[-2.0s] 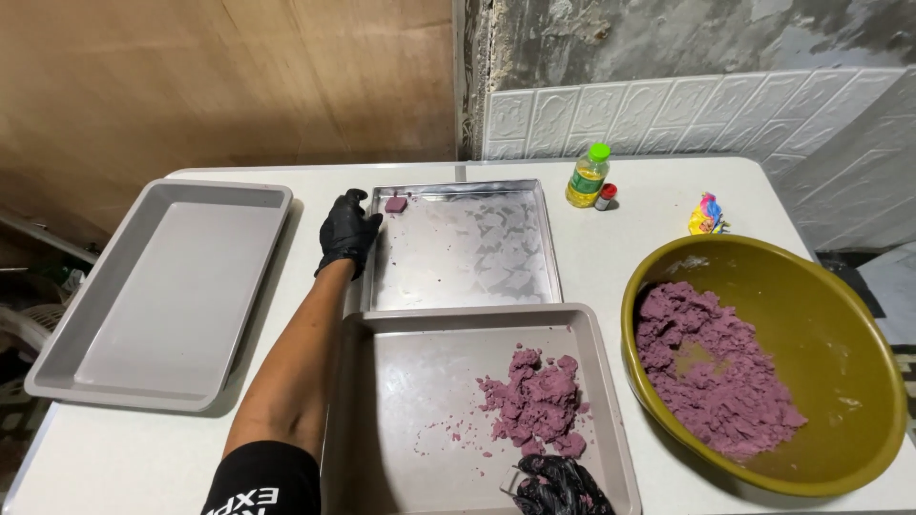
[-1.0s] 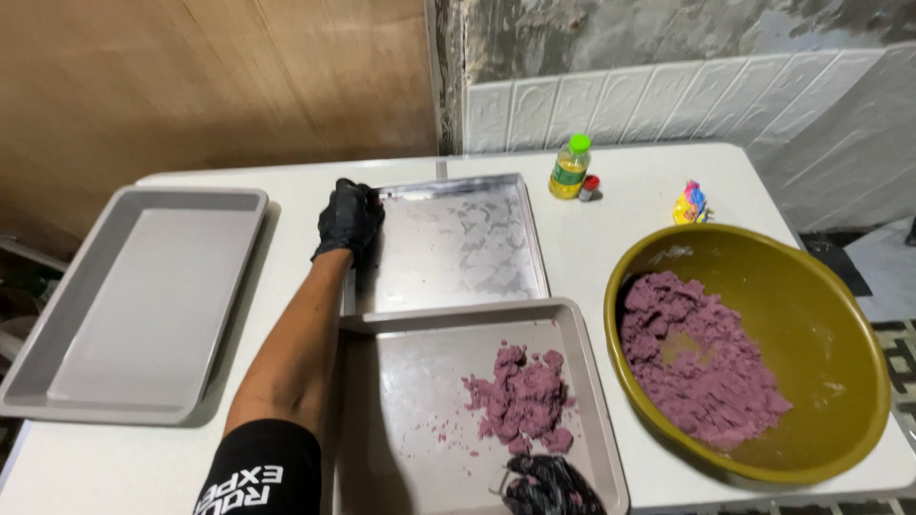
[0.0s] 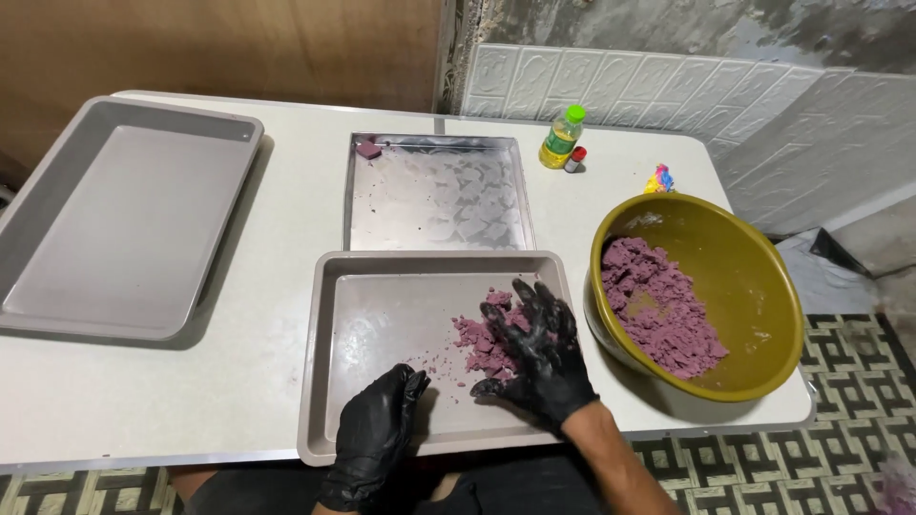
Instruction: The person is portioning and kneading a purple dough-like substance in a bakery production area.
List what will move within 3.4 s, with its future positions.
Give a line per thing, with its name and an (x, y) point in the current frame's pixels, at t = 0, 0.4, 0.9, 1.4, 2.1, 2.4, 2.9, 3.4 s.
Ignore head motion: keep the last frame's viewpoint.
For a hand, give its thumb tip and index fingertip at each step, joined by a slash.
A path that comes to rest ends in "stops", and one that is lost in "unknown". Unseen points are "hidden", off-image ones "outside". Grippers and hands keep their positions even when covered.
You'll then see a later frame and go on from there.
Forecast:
beige baking pan: (441, 355) (441, 355) (441, 355) (439, 353) (378, 360) (329, 340) (491, 120) (758, 157)
small crumbly pile of purple dough: (494, 340) (489, 332) (489, 348) (511, 356) (477, 352) (440, 328) (605, 186) (736, 206)
diamond-shaped metal cutter: (422, 379) (431, 393) (412, 392) (358, 393) (271, 394) (211, 403) (456, 93) (771, 202)
left hand: (423, 384)/(414, 399) (438, 400)/(430, 409) (416, 398)/(412, 391) (345, 374)/(329, 377) (264, 395)/(279, 394) (202, 395)/(222, 399) (471, 85)/(463, 112) (768, 184)/(760, 175)
right hand: (470, 405)/(482, 309) (471, 379)/(460, 317) (472, 351)/(472, 332) (664, 266)/(666, 235) (547, 344)/(560, 315) (497, 335)/(500, 298) (665, 229)/(667, 203) (793, 203)/(825, 172)

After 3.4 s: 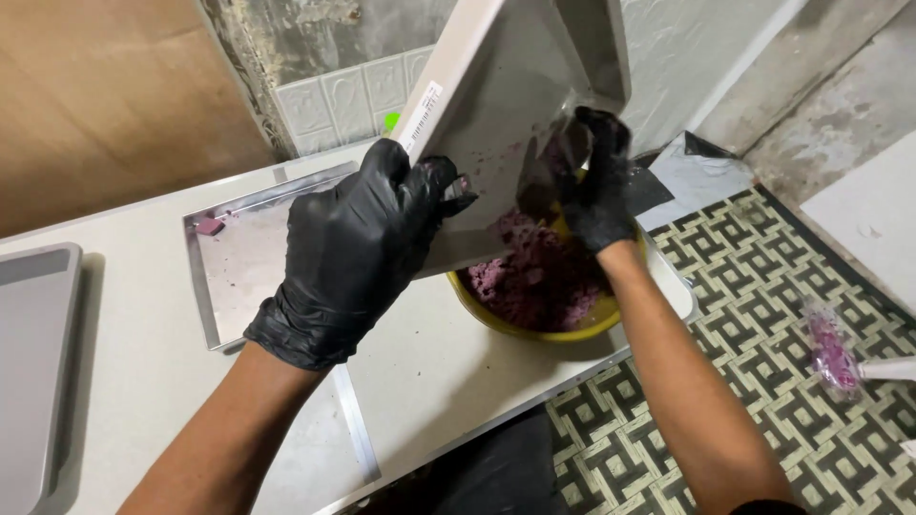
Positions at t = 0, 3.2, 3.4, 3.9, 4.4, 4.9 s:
beige baking pan: (522, 122) (264, 451) (276, 451) (220, 465) stops
olive green mixing bowl: (541, 265) (539, 252) (519, 276) (478, 302) (466, 305) (450, 315)
large mass of purple dough: (532, 275) (506, 272) (486, 297) (440, 324) (435, 327) (417, 339)
diamond-shaped metal cutter: (458, 187) outside outside outside (236, 426) (233, 431)
left hand: (452, 172)/(432, 169) outside outside outside (236, 431)/(241, 437) (245, 397)/(229, 371)
right hand: (566, 152)/(577, 116) (508, 321)/(496, 248) (489, 341)/(475, 269) (437, 366)/(430, 294) (451, 352)/(424, 321) (445, 361)/(415, 317)

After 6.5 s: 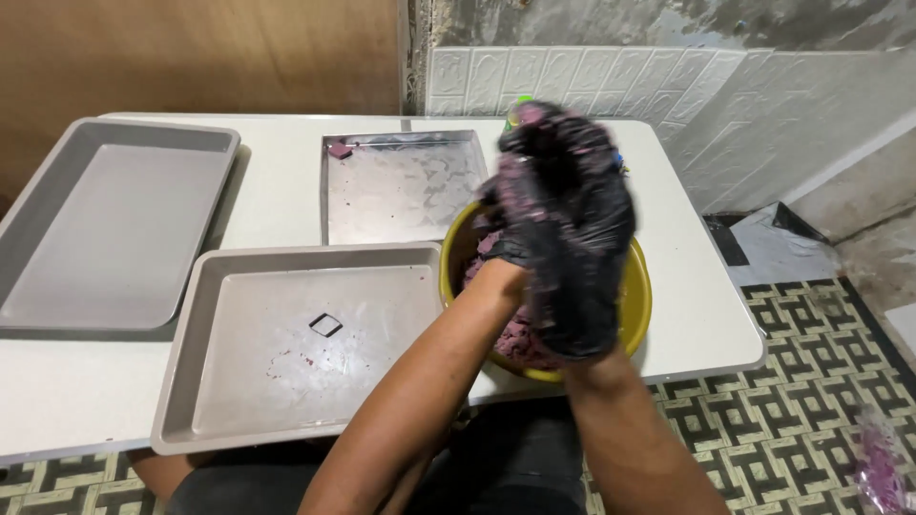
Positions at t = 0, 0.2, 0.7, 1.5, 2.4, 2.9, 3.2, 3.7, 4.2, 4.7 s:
olive green mixing bowl: (537, 293) (537, 293) (539, 278) (531, 289) (536, 279) (534, 279) (538, 282) (544, 278) stops
large mass of purple dough: (515, 329) (515, 329) (510, 295) (500, 291) (509, 288) (511, 297) (512, 303) (516, 281) (523, 290) (521, 294)
left hand: (516, 159)/(513, 138) (513, 207)/(504, 184) (456, 231)/(450, 244) (448, 255)/(444, 272) (450, 261)/(449, 278) (449, 264)/(453, 276) (450, 268)/(451, 282) (460, 270)/(459, 286) stops
right hand: (456, 170)/(472, 132) (613, 162)/(620, 143) (481, 321)/(453, 273) (517, 322)/(492, 269) (514, 299)/(500, 256) (493, 316)/(475, 249) (499, 296)/(488, 283) (545, 284)/(514, 246) (513, 331)/(464, 296) (487, 268)/(480, 244)

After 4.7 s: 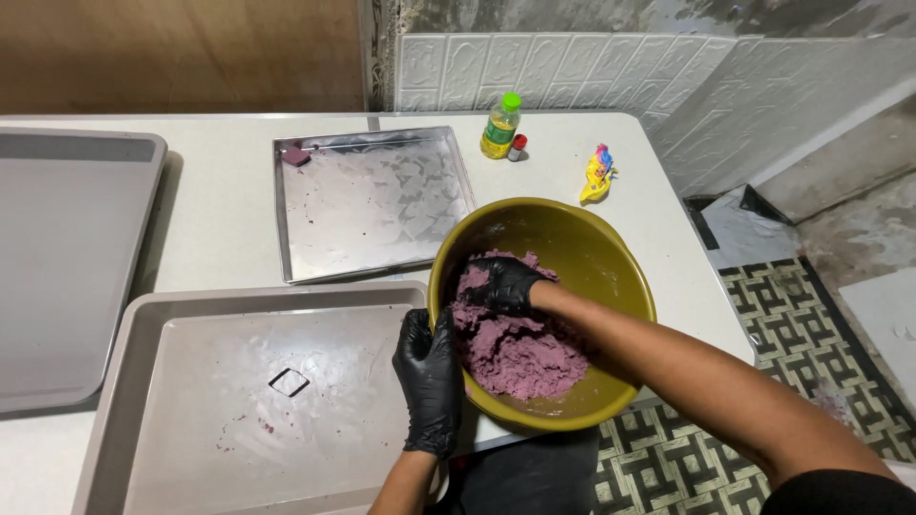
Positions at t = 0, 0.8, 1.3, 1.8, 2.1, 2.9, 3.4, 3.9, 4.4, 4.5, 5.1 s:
olive green mixing bowl: (541, 313) (541, 311) (546, 310) (566, 324) (564, 307) (560, 323) (560, 315) stops
large mass of purple dough: (515, 332) (509, 319) (516, 319) (531, 332) (529, 318) (528, 321) (532, 325) (532, 323) (532, 328) (534, 325) (538, 333)
left hand: (445, 316)/(447, 334) (447, 317)/(447, 336) (466, 332)/(450, 362) (477, 340)/(477, 360) (485, 338)/(478, 357) (466, 319)/(470, 331) (470, 323)/(466, 347) (475, 318)/(469, 344) (473, 321)/(475, 338) (475, 323)/(477, 341) (474, 305)/(470, 308)
right hand: (475, 300)/(464, 270) (547, 359)/(502, 327) (583, 332)/(550, 295) (553, 384)/(556, 313) (548, 339)/(544, 288) (507, 372)/(478, 371) (508, 339)/(479, 304) (512, 371)/(475, 324) (504, 346)/(471, 317) (509, 337)/(476, 306) (500, 315)/(490, 259)

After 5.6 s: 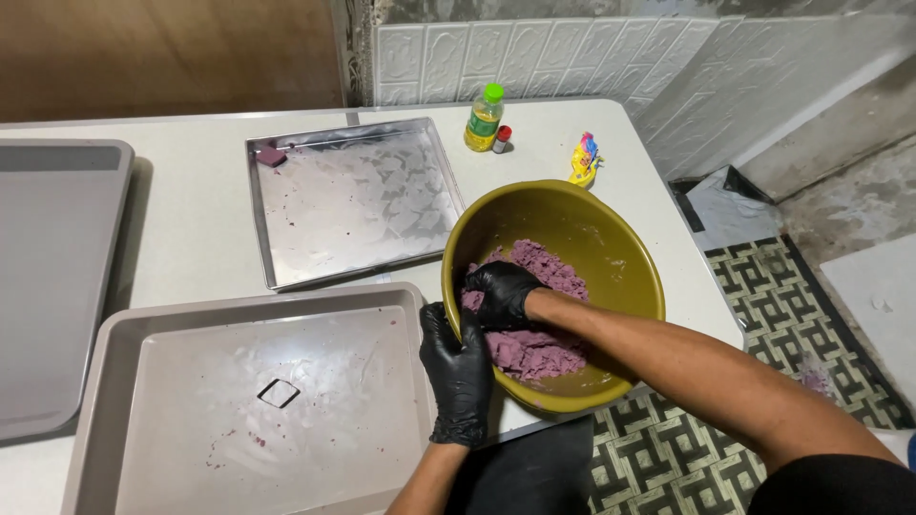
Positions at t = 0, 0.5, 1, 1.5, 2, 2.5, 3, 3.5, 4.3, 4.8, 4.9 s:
olive green mixing bowl: (552, 295) (561, 310) (564, 309) (561, 310) (560, 316) (556, 306) (554, 295) (552, 262) (553, 269) (544, 277) (543, 285)
large mass of purple dough: (527, 315) (530, 323) (527, 323) (529, 326) (526, 337) (532, 327) (531, 309) (522, 285) (526, 294) (529, 297) (528, 303)
left hand: (464, 315)/(460, 314) (503, 361)/(503, 371) (548, 386)/(544, 368) (467, 356)/(442, 354) (461, 295)/(458, 267) (461, 307)/(461, 303) (497, 348)/(484, 361) (479, 285)/(455, 232) (502, 331)/(465, 304) (493, 373)/(478, 325) (494, 353)/(483, 331)
right hand: (473, 318)/(455, 290) (544, 341)/(541, 281) (527, 316)/(515, 278) (531, 295)/(529, 256) (525, 369)/(474, 307) (473, 322)/(461, 278) (545, 298)/(541, 258) (488, 237)/(497, 217) (504, 282)/(486, 234) (528, 377)/(485, 332) (517, 365)/(481, 334)

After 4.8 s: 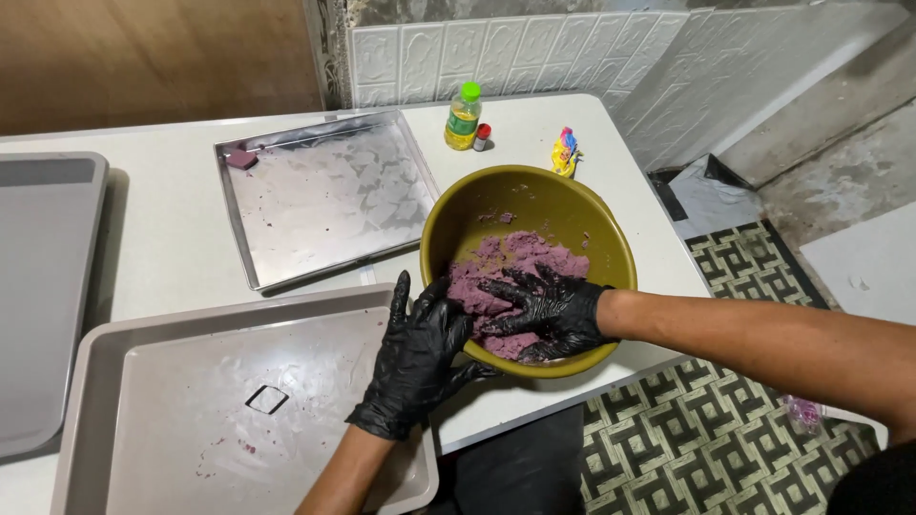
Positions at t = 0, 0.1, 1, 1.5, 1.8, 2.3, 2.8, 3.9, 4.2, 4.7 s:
olive green mixing bowl: (528, 270) (528, 278) (540, 301) (523, 271) (533, 276) (554, 294) (562, 290) (546, 289) (550, 284) (576, 302)
large mass of purple dough: (515, 290) (515, 297) (515, 306) (502, 293) (507, 298) (529, 308) (526, 305) (520, 306) (523, 306) (545, 313)
left hand: (483, 367)/(466, 320) (483, 347)/(471, 326) (542, 408)/(567, 385) (512, 360)/(479, 342) (536, 364)/(497, 348) (551, 399)/(557, 387) (523, 368)/(517, 350) (509, 373)/(506, 382) (515, 378)/(510, 382) (602, 436)/(608, 382)
right hand: (517, 370)/(474, 328) (507, 358)/(470, 329) (538, 276)/(512, 238) (484, 307)/(472, 245) (470, 315)/(472, 268) (569, 317)/(542, 251) (521, 318)/(528, 263) (508, 353)/(471, 330) (496, 319)/(467, 285) (553, 306)/(534, 247)

